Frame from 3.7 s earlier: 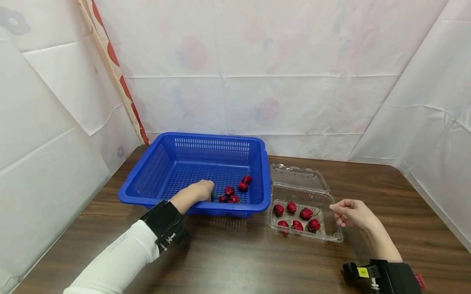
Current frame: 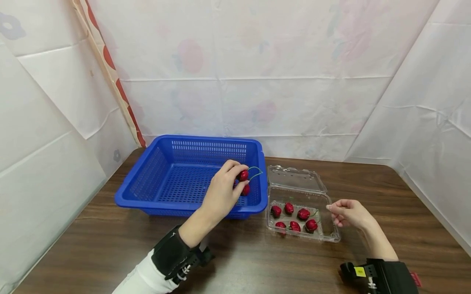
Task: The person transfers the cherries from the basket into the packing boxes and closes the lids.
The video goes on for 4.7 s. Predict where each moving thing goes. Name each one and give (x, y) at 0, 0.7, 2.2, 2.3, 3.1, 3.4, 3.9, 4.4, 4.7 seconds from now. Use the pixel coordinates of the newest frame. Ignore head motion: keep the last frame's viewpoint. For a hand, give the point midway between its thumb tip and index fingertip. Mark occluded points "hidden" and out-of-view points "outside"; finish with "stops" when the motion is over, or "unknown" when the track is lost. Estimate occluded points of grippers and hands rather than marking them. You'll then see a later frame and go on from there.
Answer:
pair of red cherries: (244, 181) (270, 190) hidden hidden hidden hidden hidden hidden (287, 211)
left hand: (243, 176) (270, 186) (286, 208) (285, 210) (289, 216) (291, 217) (293, 216) (288, 201) (279, 192)

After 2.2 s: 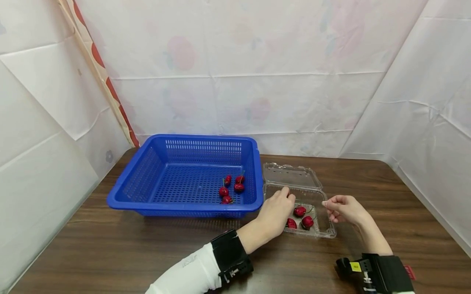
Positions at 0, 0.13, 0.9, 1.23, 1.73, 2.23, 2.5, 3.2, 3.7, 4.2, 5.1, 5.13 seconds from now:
left hand: (282, 206) (282, 208) (285, 214) (287, 215) (289, 213) (284, 199) (275, 190) (246, 177) (230, 180) (226, 183) (221, 185) (221, 185)

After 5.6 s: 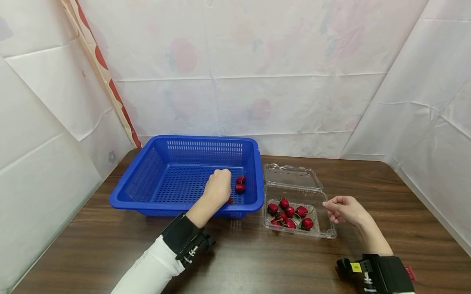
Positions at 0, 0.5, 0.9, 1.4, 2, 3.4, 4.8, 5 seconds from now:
pair of red cherries: hidden (233, 179) (238, 177) (251, 178) (268, 180) (300, 204) (299, 217) (298, 217)
left hand: (220, 183) (227, 183) (232, 180) (246, 185) (262, 192) (292, 213) (288, 219) (288, 219)

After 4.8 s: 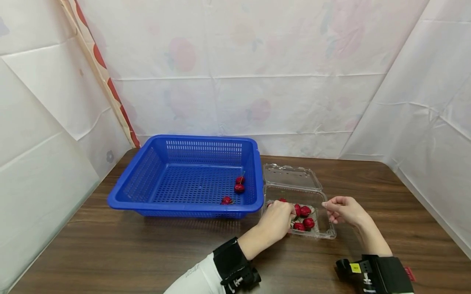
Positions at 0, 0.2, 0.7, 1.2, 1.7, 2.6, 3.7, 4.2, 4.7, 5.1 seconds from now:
bunch of three red cherries: hidden hidden hidden hidden hidden hidden hidden (229, 199) (237, 194) (241, 186)
left hand: (288, 219) (287, 220) (288, 208) (274, 195) (249, 183) (224, 198) (220, 205) (223, 203) (227, 195) (232, 188)

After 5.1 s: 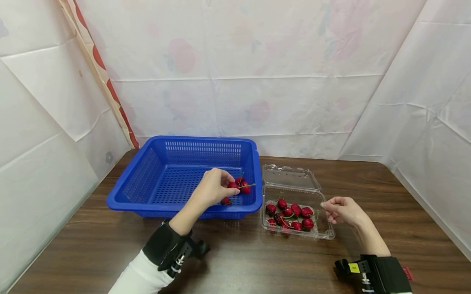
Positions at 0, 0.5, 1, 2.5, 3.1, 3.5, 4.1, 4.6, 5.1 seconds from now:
bunch of three red cherries: (240, 187) (252, 184) (266, 185) (299, 210) (300, 217) stops
left hand: (230, 188) (243, 186) (256, 189) (290, 213) (288, 217) (286, 222) (287, 223) (292, 213) (285, 202)

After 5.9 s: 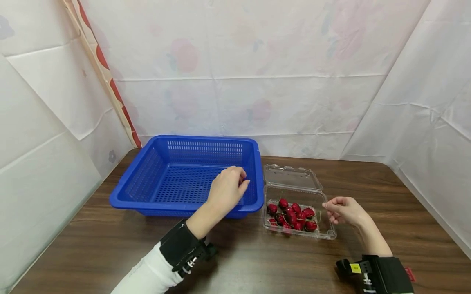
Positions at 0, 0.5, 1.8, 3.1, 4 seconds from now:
red cherries on a stem: (227, 200) (227, 200) (229, 199) (231, 195) (244, 183)
left hand: (241, 181) (225, 188) (225, 205) (221, 195) (237, 180)

